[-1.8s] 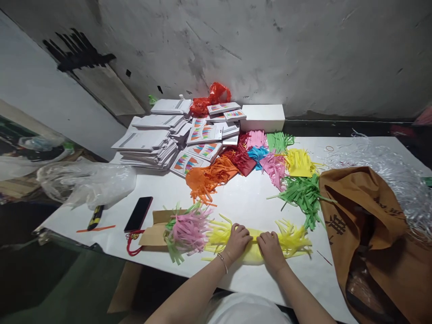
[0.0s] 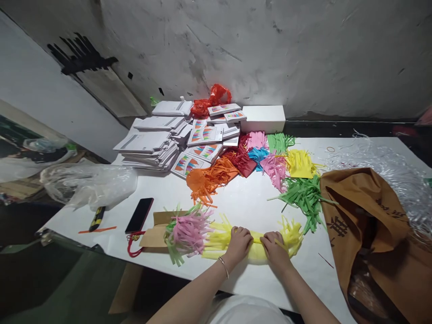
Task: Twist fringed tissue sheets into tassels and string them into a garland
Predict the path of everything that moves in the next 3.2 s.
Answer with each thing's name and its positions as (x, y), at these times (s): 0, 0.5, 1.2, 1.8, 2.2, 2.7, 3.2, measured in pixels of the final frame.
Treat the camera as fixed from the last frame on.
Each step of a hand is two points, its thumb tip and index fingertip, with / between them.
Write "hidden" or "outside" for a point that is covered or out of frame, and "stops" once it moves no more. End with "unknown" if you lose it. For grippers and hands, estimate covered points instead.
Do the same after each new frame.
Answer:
yellow fringed tissue sheet: (257, 238) (258, 238) (256, 236) (257, 239) (258, 238) (260, 238) (270, 218)
left hand: (252, 240)/(252, 241) (251, 242)/(254, 244) (254, 239)/(253, 236) (249, 239)/(248, 238) (250, 235)/(249, 228) (256, 241)/(256, 240) (254, 253)/(260, 245)
right hand: (259, 243)/(260, 238) (260, 241)/(262, 236) (256, 239)/(257, 234) (263, 244)/(264, 239) (265, 239)/(267, 234) (259, 242)/(261, 238) (279, 229)/(282, 225)

